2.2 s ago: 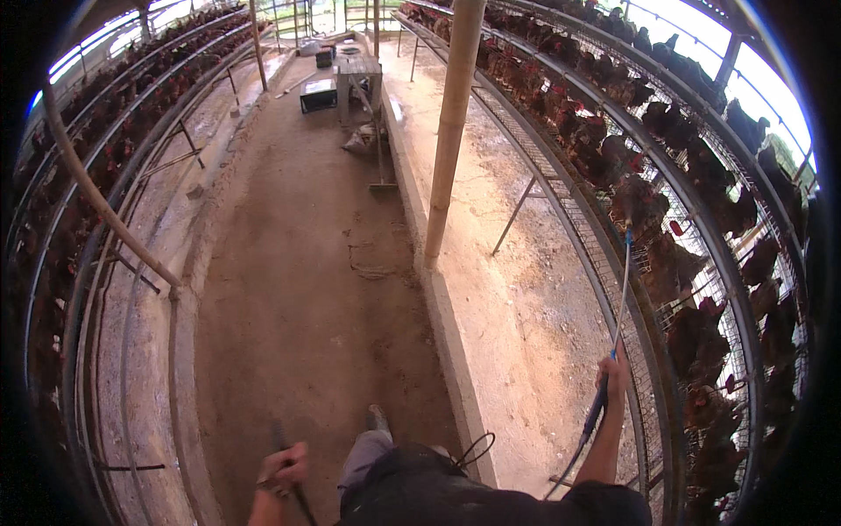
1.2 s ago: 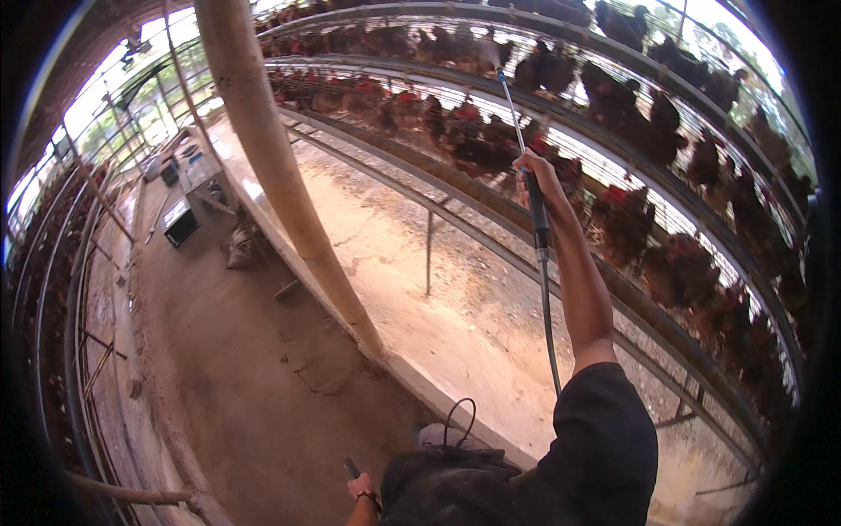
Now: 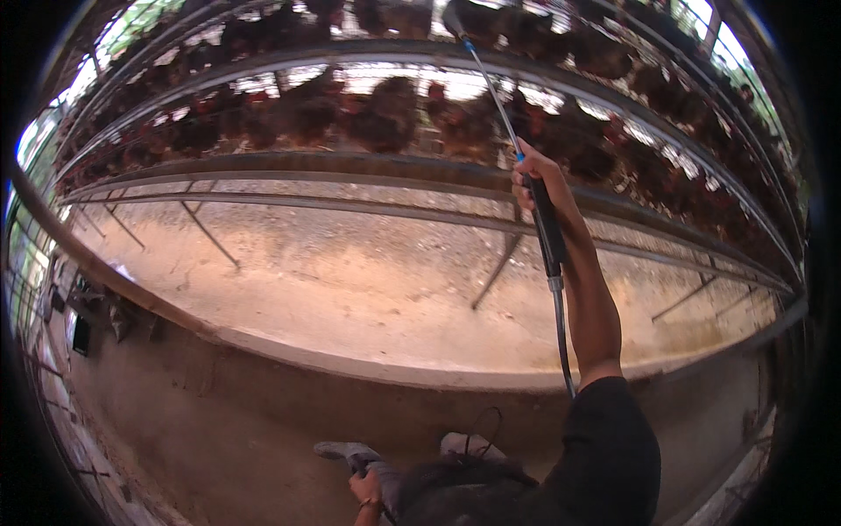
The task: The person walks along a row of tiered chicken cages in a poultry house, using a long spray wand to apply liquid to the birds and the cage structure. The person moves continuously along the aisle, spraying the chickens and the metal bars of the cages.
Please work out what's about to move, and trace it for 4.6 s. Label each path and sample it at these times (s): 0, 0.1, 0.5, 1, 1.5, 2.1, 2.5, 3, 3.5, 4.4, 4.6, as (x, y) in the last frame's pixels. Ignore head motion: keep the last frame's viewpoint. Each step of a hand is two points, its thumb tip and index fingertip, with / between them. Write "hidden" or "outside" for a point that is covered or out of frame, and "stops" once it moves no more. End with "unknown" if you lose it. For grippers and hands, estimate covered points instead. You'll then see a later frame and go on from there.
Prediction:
spray wand with black grip and blue nozzle: (519, 155) (571, 167) (697, 222) (747, 239) (762, 235) (771, 168) (737, 94) outside outside (123, 135) (124, 183)
black sprayer pump lever: (363, 473) (393, 479) (465, 476) (549, 459) (616, 434) (580, 454) (549, 490) (478, 516) (359, 479) (150, 469) (136, 441)
left hand: (368, 470)/(359, 468) (399, 475)/(385, 478) outside outside (617, 433)/(609, 439) (599, 430)/(589, 438) (567, 474)/(565, 473) (487, 506)/(480, 509) (363, 472)/(368, 484) (142, 458)/(155, 450) (135, 430)/(142, 429)
right hand: (525, 162)/(518, 140) (576, 175)/(567, 154) (698, 223)/(699, 226) (749, 235)/(749, 243) (764, 230)/(763, 235) (773, 158)/(770, 162) (736, 96)/(732, 80) outside outside (118, 127)/(121, 134) (121, 177)/(124, 180)

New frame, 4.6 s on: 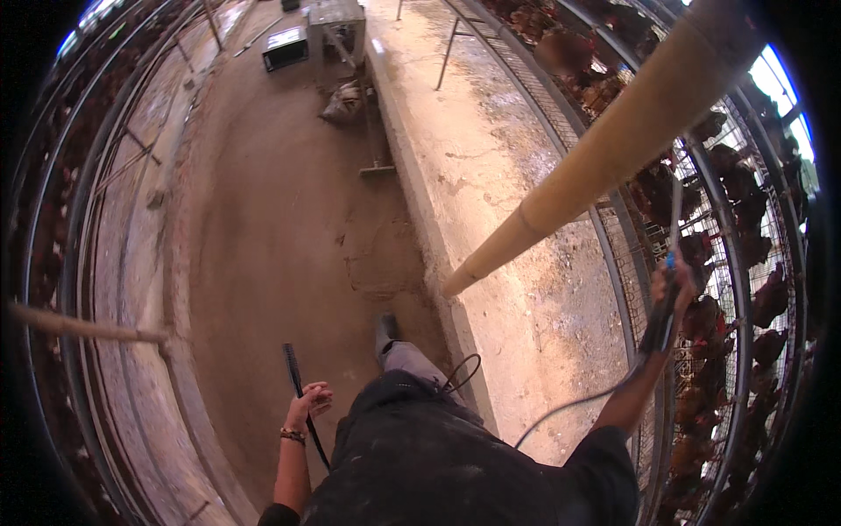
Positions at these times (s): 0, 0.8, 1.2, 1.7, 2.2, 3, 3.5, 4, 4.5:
spray wand with black grip and blue nozzle: (671, 259) (532, 365) (358, 247) (464, 50) outside outside outside outside outside
black sprayer pump lever: (300, 391) (247, 200) (178, 101) (259, 109) (234, 38) (234, 24) (273, 39) (281, 21) hidden
left hand: (314, 385)/(322, 382) (266, 180)/(277, 190) (177, 101)/(183, 108) (269, 100)/(265, 106) (242, 36)/(240, 38) (239, 23)/(240, 28) (275, 38)/(271, 42) (282, 22)/(278, 23) (277, 5)/(279, 11)
right hand: (683, 261)/(672, 249) (553, 354)/(539, 361) (381, 243)/(363, 253) (460, 47)/(466, 53) outside outside outside outside outside

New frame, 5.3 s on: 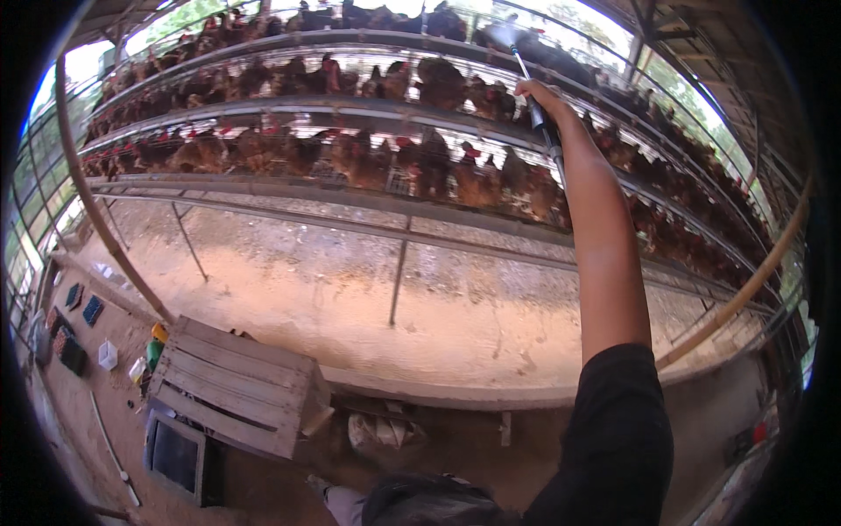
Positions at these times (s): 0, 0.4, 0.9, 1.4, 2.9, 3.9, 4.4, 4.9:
spray wand with black grip and blue nozzle: (531, 92) (328, 84) (186, 95) (206, 164) (54, 316) (69, 221) (61, 215) (58, 207)
black sprayer pump lever: hidden (254, 500) outside outside hidden hidden hidden hidden
left hand: (302, 518)/(313, 514) (261, 499)/(263, 501) outside outside unknown
right hand: (511, 89)/(511, 97) (304, 87)/(313, 91) (173, 103)/(181, 106) (184, 154)/(196, 157) (50, 308)/(54, 311) (68, 216)/(71, 220) (61, 210)/(62, 215) (57, 205)/(59, 207)

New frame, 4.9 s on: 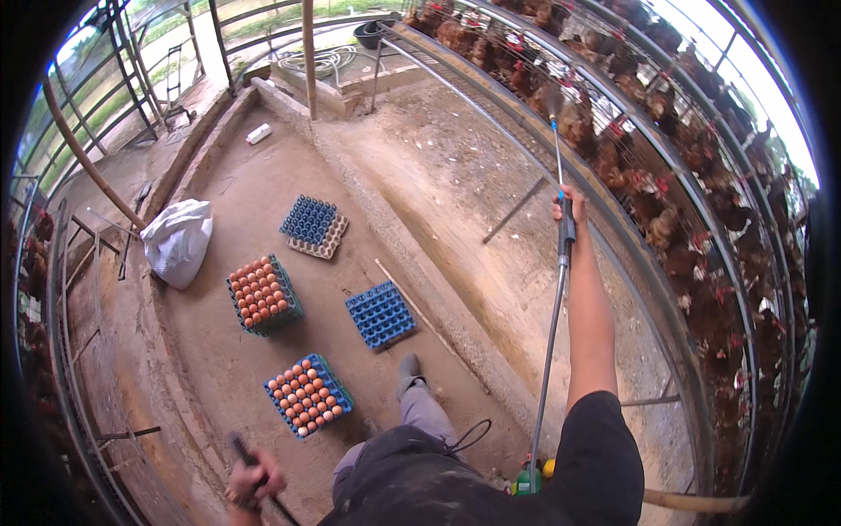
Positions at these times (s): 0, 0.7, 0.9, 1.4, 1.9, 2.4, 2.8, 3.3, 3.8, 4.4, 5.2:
spray wand with black grip and blue nozzle: (562, 195) (453, 60) (471, 39) (521, 43) (638, 142) (725, 290) (747, 351) (752, 228) (648, 63) (558, 8) (640, 126)
black sprayer pump lever: (254, 468) (345, 398) (321, 390) (346, 373) (361, 406) (395, 354) (413, 326) (425, 358) (367, 371) (381, 386) (350, 423)
left hand: (268, 467)/(279, 479) (351, 391)/(345, 397) (328, 379)/(330, 382) (350, 366)/(349, 373) (367, 405)/(360, 407) (401, 353)/(396, 360) (429, 320)/(423, 324) (431, 355)/(420, 354) (366, 356)/(386, 365) (386, 377)/(378, 381) (338, 392)/(348, 391)
right hand: (560, 182)/(557, 192) (446, 51)/(448, 58) (460, 31)/(464, 37) (511, 30)/(513, 40) (633, 125)/(637, 136) (730, 274)/(726, 285) (753, 344)/(747, 348) (757, 217)/(752, 225) (643, 49)/(647, 60) outside/(556, 4) (627, 69)/(625, 74)

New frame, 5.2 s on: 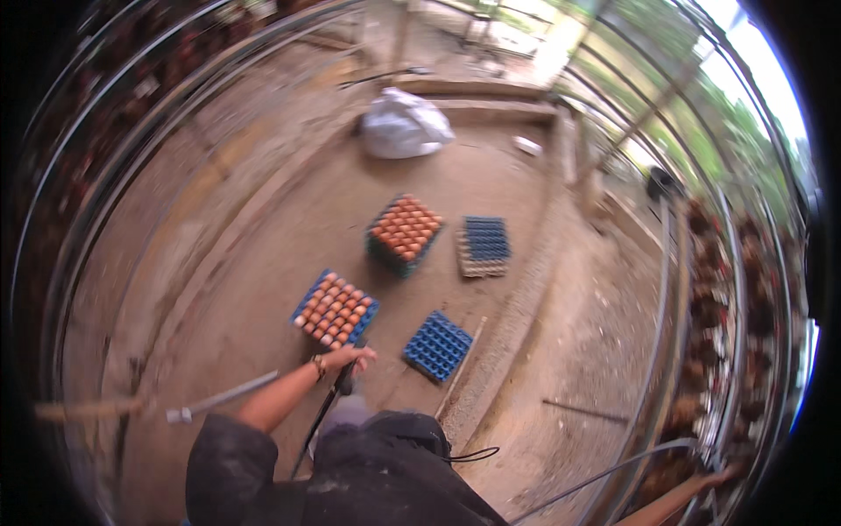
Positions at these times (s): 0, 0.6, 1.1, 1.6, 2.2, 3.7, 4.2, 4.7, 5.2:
spray wand with black grip and blue nozzle: (710, 471) (350, 303) (236, 424) (154, 430) (121, 432) hidden hidden hidden hidden
black sprayer pump lever: (347, 372) (291, 375) hidden hidden hidden hidden hidden hidden hidden
left hand: (374, 352)/(376, 358) (294, 359)/(272, 348) (243, 410)/(247, 410) (153, 411)/(158, 418) (121, 432)/(126, 426) unknown
right hand: (750, 428)/(746, 429) (369, 314)/(361, 308) (274, 438)/(275, 420) (176, 429)/(176, 411) (121, 416)/(126, 417) unknown

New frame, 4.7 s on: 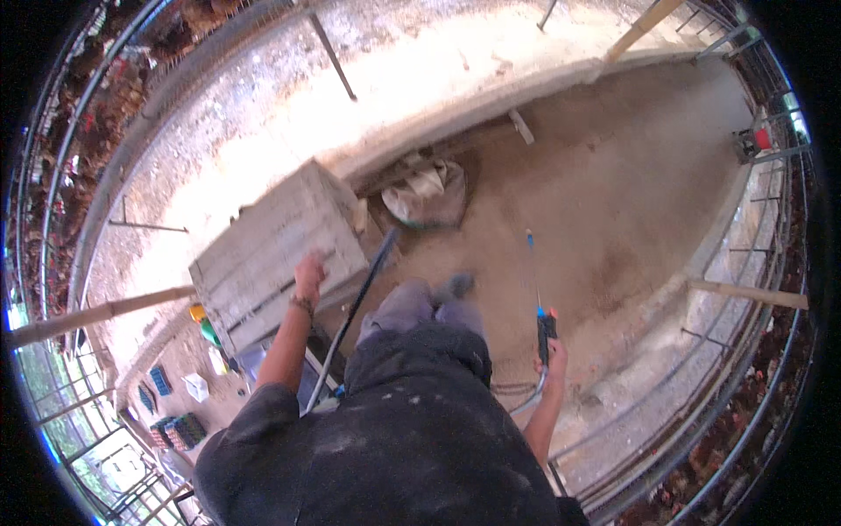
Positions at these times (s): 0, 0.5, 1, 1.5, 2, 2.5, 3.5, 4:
spray wand with black grip and blue nozzle: (541, 310) (543, 314) (470, 341) (456, 343) (457, 344) (458, 349) (449, 348) (444, 353)
left hand: (318, 253)/(326, 254) (361, 219)/(353, 230) (360, 175)/(356, 186) (372, 171)/(368, 183) (366, 170)/(359, 181) (347, 154)/(342, 163) (315, 172)/(340, 167) (426, 71)/(477, 75)
right hand: (553, 337)/(543, 342) (540, 341)/(530, 342) (461, 358)/(452, 357) (439, 365)/(430, 363) (443, 365)/(435, 361) (443, 366)/(440, 366) (434, 366)/(430, 360) (427, 367)/(423, 360)

